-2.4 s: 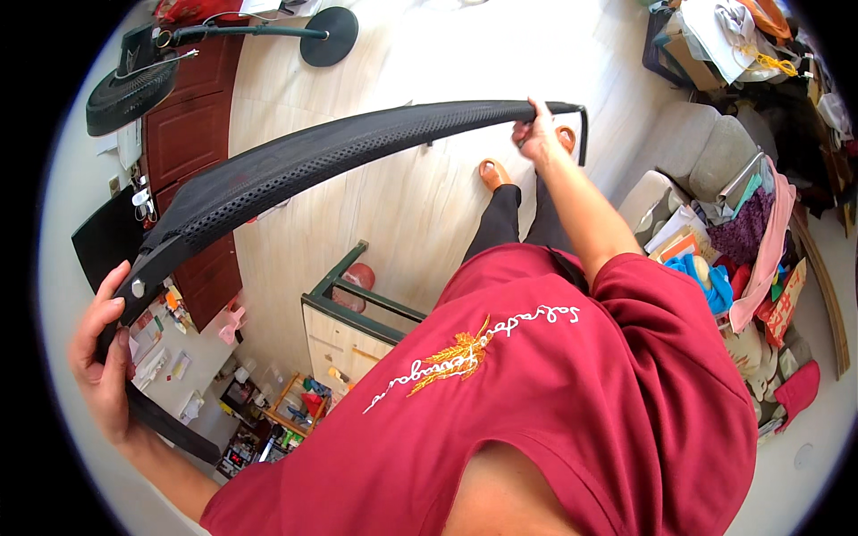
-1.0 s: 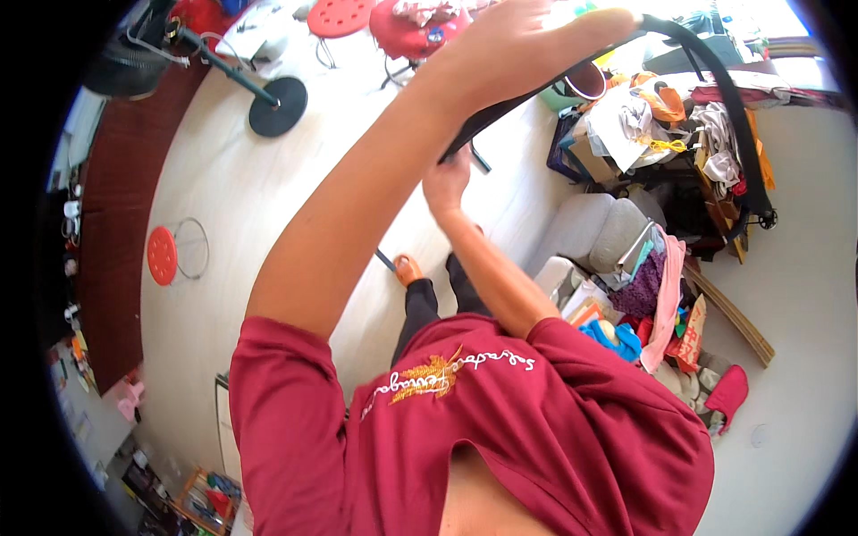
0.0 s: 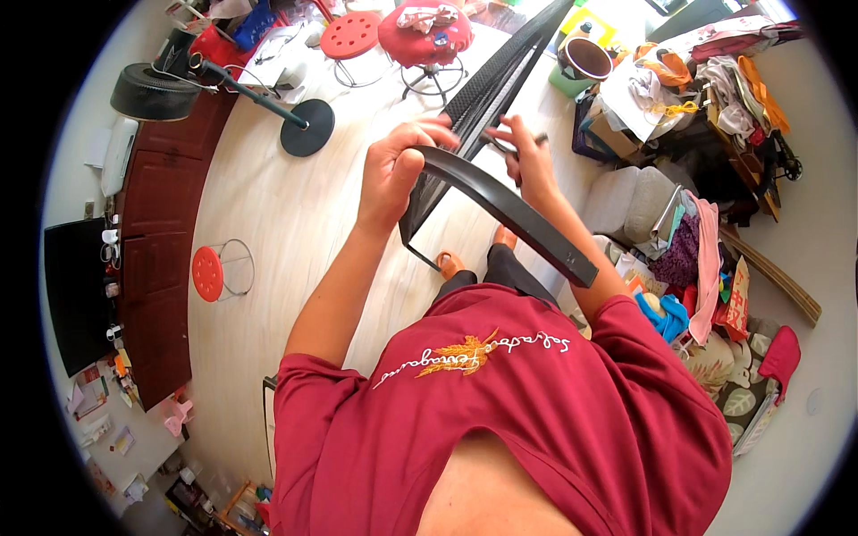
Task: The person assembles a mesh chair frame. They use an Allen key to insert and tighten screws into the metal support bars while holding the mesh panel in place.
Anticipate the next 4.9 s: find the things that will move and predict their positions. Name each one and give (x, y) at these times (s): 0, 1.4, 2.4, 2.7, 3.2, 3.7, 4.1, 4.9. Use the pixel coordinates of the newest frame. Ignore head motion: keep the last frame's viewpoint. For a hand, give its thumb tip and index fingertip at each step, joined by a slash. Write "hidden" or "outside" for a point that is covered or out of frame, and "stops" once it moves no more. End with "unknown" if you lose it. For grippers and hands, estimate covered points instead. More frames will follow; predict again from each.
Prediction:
black mesh chair frame: (466, 121) (459, 175) (562, 144) (572, 128) (574, 111) (567, 110) (539, 108) (517, 105)
Y-shaped metal socket wrench: (516, 150) (525, 140) (626, 199) (628, 183) (635, 167) (638, 164) (635, 173) (649, 176)
left hand: (415, 159)/(442, 149) (568, 234)/(556, 221) (622, 178)/(601, 170) (620, 158)/(605, 156) (629, 137)/(622, 132) (629, 138)/(619, 135) (595, 163)/(584, 132) (590, 155)/(594, 136)
right hand: (517, 116)/(497, 125) (512, 136)/(502, 134) (618, 198)/(618, 190) (621, 183)/(618, 175) (626, 165)/(624, 157) (625, 163)/(623, 158) (624, 171)/(620, 171) (635, 162)/(629, 173)

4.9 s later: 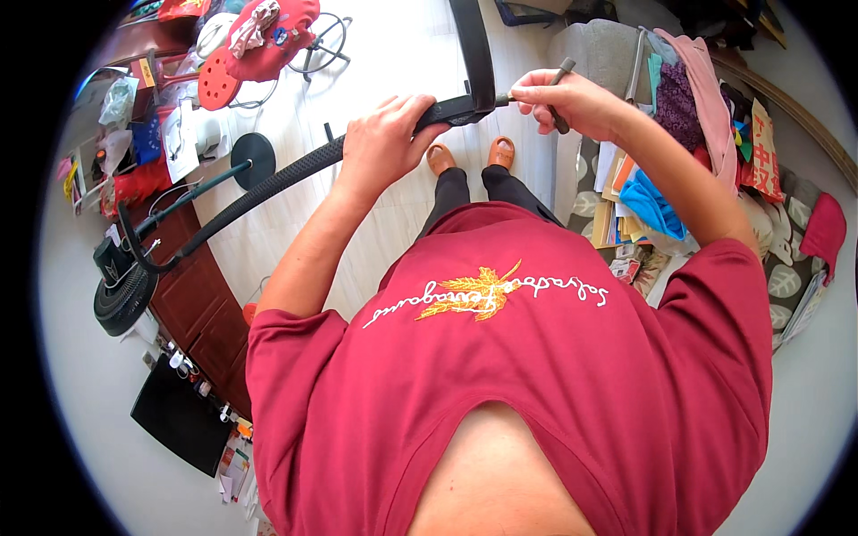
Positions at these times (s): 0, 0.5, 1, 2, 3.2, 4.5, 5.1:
black mesh chair frame: (308, 163) (304, 165) (314, 164) (322, 161) (316, 150) (318, 152) (325, 156)
Y-shaped metal socket wrench: (547, 94) (537, 85) (541, 92) (535, 108) (537, 99) (531, 91) (524, 111)
left hand: (439, 127)/(431, 99) (436, 122)/(444, 95) (440, 126)/(442, 108) (458, 131)/(430, 116) (459, 112)/(428, 99) (475, 118)/(480, 89) (483, 128)/(458, 120)
right hand: (513, 89)/(517, 101) (509, 85)/(521, 97) (512, 89)/(540, 102) (517, 78)/(503, 97) (577, 71)/(558, 74) (555, 92)/(534, 75) (509, 121)/(512, 101)

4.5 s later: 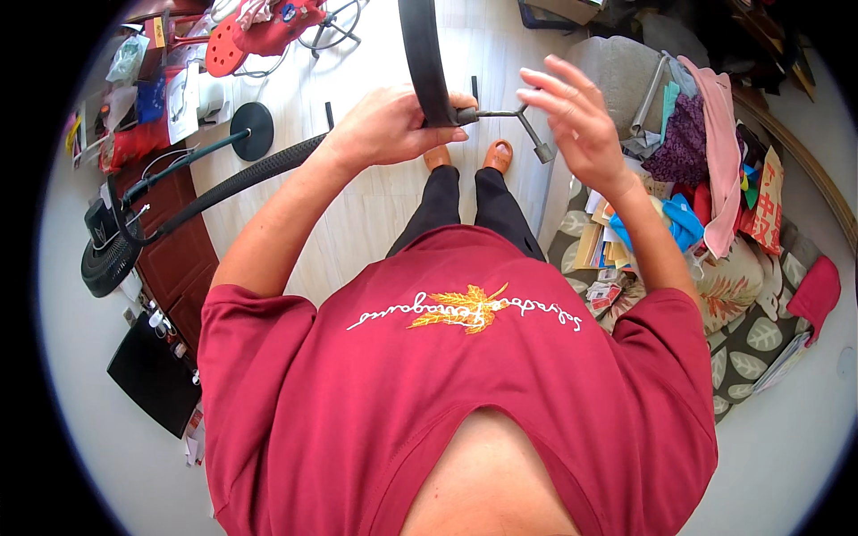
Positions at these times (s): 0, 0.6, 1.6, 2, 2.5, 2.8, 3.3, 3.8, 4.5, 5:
black mesh chair frame: (287, 158) (294, 162) (286, 177) (279, 159) (284, 154) (292, 161) (301, 169) (305, 157) stops
Y-shaped metal socket wrench: (519, 114) (508, 135) (529, 125) (537, 101) (538, 105) (540, 109) (555, 130) (535, 119) (531, 122) (515, 125)
left hand: (454, 136)/(465, 104) (460, 148)/(436, 135) (440, 155)/(435, 128) (439, 125)/(424, 105) (443, 129)/(422, 114) (449, 138)/(430, 117) (459, 149)/(444, 128) (446, 140)/(432, 124) (460, 143)/(431, 123) (453, 142)/(465, 95)
right hand: (546, 118)/(525, 97) (490, 144)/(496, 122) (509, 127)/(507, 127) (516, 102)/(519, 114) (512, 92)/(522, 122) (519, 99)/(527, 129) (558, 90)/(542, 101) (537, 90)/(520, 115) (582, 102)/(566, 62) (512, 129)/(501, 118)

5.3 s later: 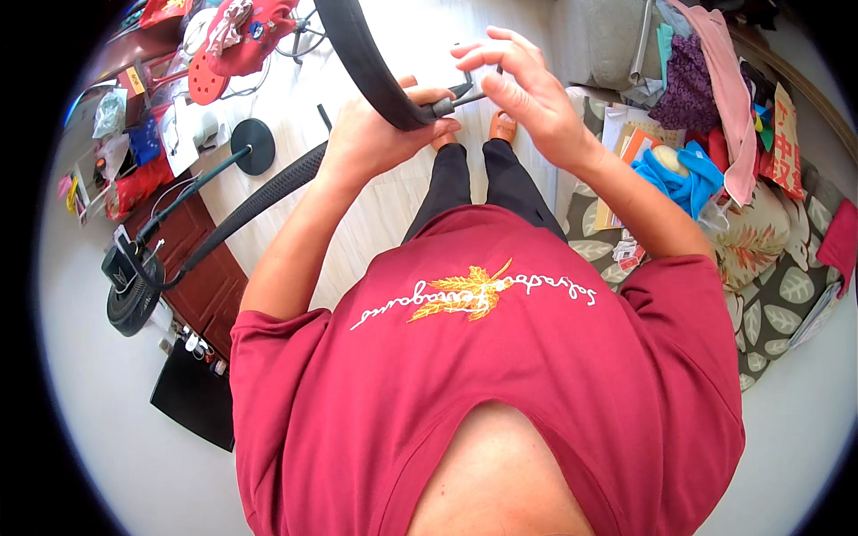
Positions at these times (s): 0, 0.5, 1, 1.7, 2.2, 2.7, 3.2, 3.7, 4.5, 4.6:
black mesh chair frame: (292, 176) (287, 171) (290, 166) (290, 163) (281, 191) (282, 181) (286, 174) (288, 169) (272, 184) (275, 186)
Y-shaped metal socket wrench: (488, 91) (492, 86) (489, 99) (497, 85) (501, 84) (512, 88) (507, 78) (496, 62) (509, 75) (510, 72)
left hand: (450, 121)/(447, 87) (441, 112)/(431, 92) (447, 110)/(434, 80) (449, 109)/(424, 88) (418, 145)/(398, 117) (418, 116)/(410, 103) (446, 120)/(418, 107) (446, 113)/(412, 97) (433, 120)/(420, 103) (432, 122)/(419, 106)
right hand: (480, 96)/(466, 78) (535, 81)/(486, 64) (479, 116)/(468, 88) (460, 79)/(473, 84) (463, 62)/(488, 85) (476, 94)/(487, 87) (460, 90)/(480, 93) (458, 74)/(482, 96) (474, 89)/(485, 85) (469, 88)/(480, 95)

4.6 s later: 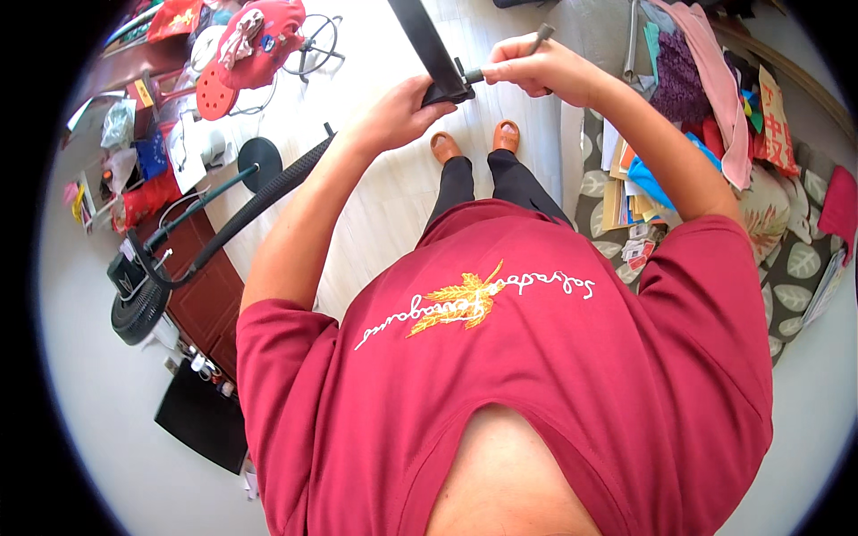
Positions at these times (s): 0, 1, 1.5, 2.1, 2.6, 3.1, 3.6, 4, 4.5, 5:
black mesh chair frame: (298, 170) (306, 160) (317, 148) (308, 157) (298, 193) (308, 187) (277, 159) (315, 134) (321, 91) (322, 60)
Y-shaped metal socket wrench: (520, 59) (512, 74) (518, 86) (520, 61) (548, 71) (545, 133) (487, 60) outside outside outside
left hand: (451, 109)/(437, 96) (446, 108)/(432, 99) (459, 111)/(444, 101) (452, 100)/(437, 88) (429, 140)/(399, 119) (427, 137)/(404, 124) (409, 74)/(383, 65) (391, 38)/(382, 9) (393, 1)/outside outside
right hand: (485, 73)/(494, 82) (485, 92)/(497, 80) (488, 99)/(503, 95) (481, 74)/(504, 88) (535, 57)/(525, 56) (523, 124)/(536, 119) (447, 57)/(452, 21) (416, 22)/(429, 3) outside outside

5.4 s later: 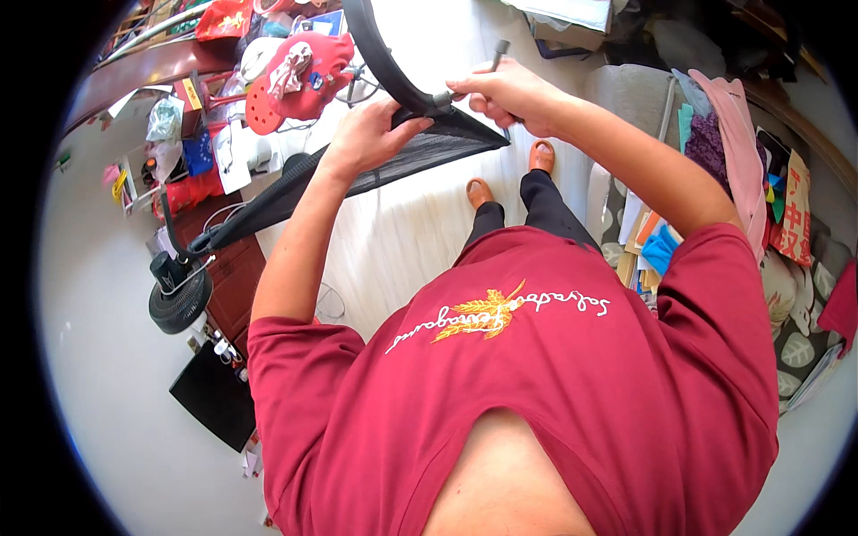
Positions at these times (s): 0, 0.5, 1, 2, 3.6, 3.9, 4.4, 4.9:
black mesh chair frame: (311, 181) (312, 173) (306, 165) (324, 177) (337, 200) (343, 197) (344, 194) (318, 218)
Y-shaped metal socket wrench: (485, 83) (484, 91) (482, 76) (499, 111) (513, 152) (516, 157) (535, 157) (521, 61)
left hand: (426, 123)/(417, 109) (429, 130)/(420, 117) (428, 115)/(412, 103) (442, 143)/(423, 134) (452, 174)/(444, 159) (453, 185)/(445, 166) (465, 181)/(447, 164) (481, 178)/(448, 169)
right hand: (450, 82)/(462, 102) (449, 92)/(486, 118) (445, 78)/(479, 104) (466, 100)/(502, 122) (477, 138)/(519, 157) (482, 146)/(525, 164) (504, 142)/(542, 164) (478, 26)/(465, 23)

